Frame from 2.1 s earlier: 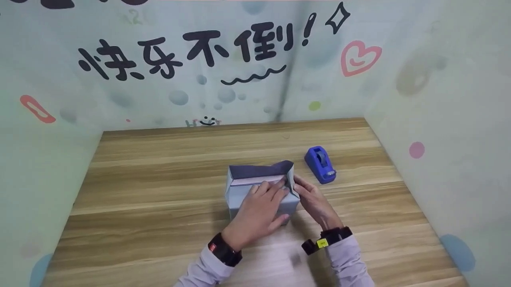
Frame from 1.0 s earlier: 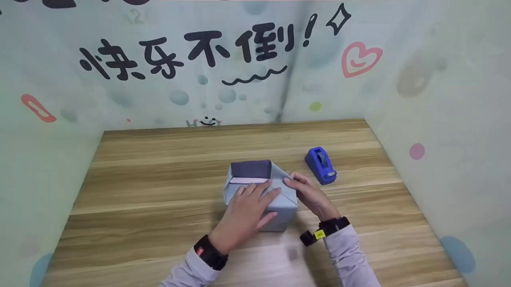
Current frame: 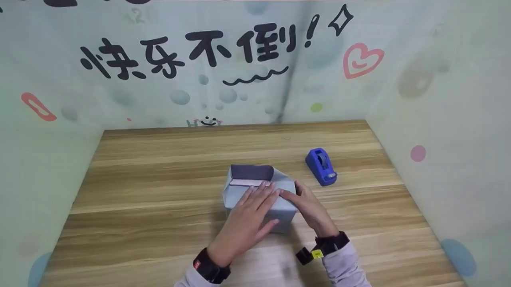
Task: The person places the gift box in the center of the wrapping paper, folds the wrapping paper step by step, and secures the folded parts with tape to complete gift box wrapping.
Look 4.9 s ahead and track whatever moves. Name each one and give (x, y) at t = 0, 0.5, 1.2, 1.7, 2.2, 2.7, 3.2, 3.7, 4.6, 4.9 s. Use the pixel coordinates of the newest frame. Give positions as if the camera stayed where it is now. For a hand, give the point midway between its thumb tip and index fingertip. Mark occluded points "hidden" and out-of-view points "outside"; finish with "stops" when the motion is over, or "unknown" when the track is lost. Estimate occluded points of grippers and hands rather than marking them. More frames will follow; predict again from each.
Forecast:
left hand: (275, 198) (230, 190) (235, 189) (242, 186) (227, 187) (228, 181) (226, 179) (234, 176) (235, 187) (243, 187)

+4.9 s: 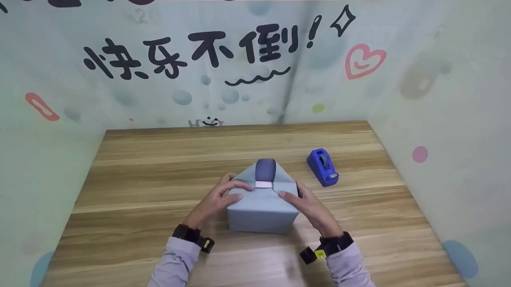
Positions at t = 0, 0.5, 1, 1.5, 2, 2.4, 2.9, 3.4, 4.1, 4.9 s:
left hand: (245, 187) (239, 187) (231, 186) (240, 184) (247, 181) (245, 170) (248, 180) (245, 183) (243, 194) (239, 191)

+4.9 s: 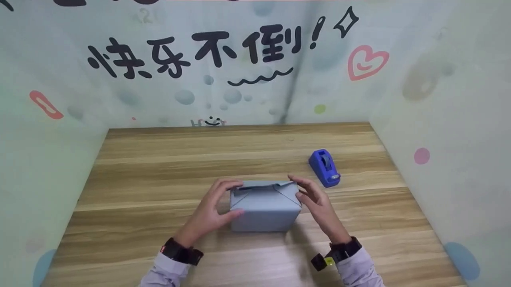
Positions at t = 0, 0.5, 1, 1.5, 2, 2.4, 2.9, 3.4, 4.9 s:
left hand: (241, 190) (236, 187) (250, 182) (251, 178) (249, 177) (251, 179) (251, 181) (251, 194) (253, 202)
right hand: (293, 181) (291, 186) (287, 186) (283, 182) (284, 179) (281, 180) (284, 183) (283, 185) (277, 201)

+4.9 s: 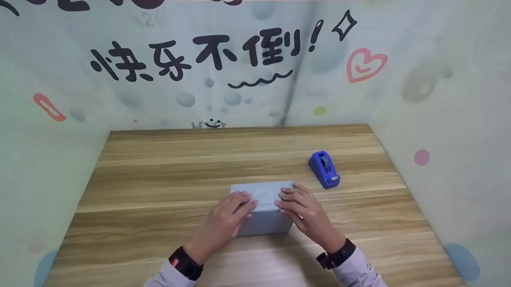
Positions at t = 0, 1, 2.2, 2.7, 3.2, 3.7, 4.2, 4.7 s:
strip of clear tape: hidden hidden (332, 166) (333, 175) (337, 183) (338, 183) (339, 181) (317, 170)
right hand: (277, 202) (334, 168) (334, 161) (340, 166) (341, 175) (337, 176) (339, 176) (319, 162)

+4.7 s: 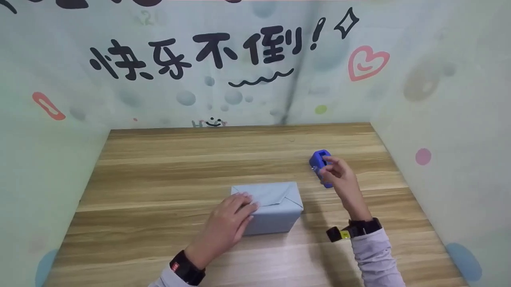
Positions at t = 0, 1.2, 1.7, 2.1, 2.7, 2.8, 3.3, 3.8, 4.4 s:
strip of clear tape: (318, 170) (267, 205) (266, 206) (266, 206) (266, 205) (266, 203) hidden hidden (262, 224)
left hand: (255, 206) (256, 207) (257, 208) (258, 209) (253, 203) (252, 197) (236, 198) (244, 215) (236, 196)
right hand: (320, 161) (262, 191) (262, 191) (263, 187) (270, 194) (271, 198) (273, 197) (290, 188) (288, 198)

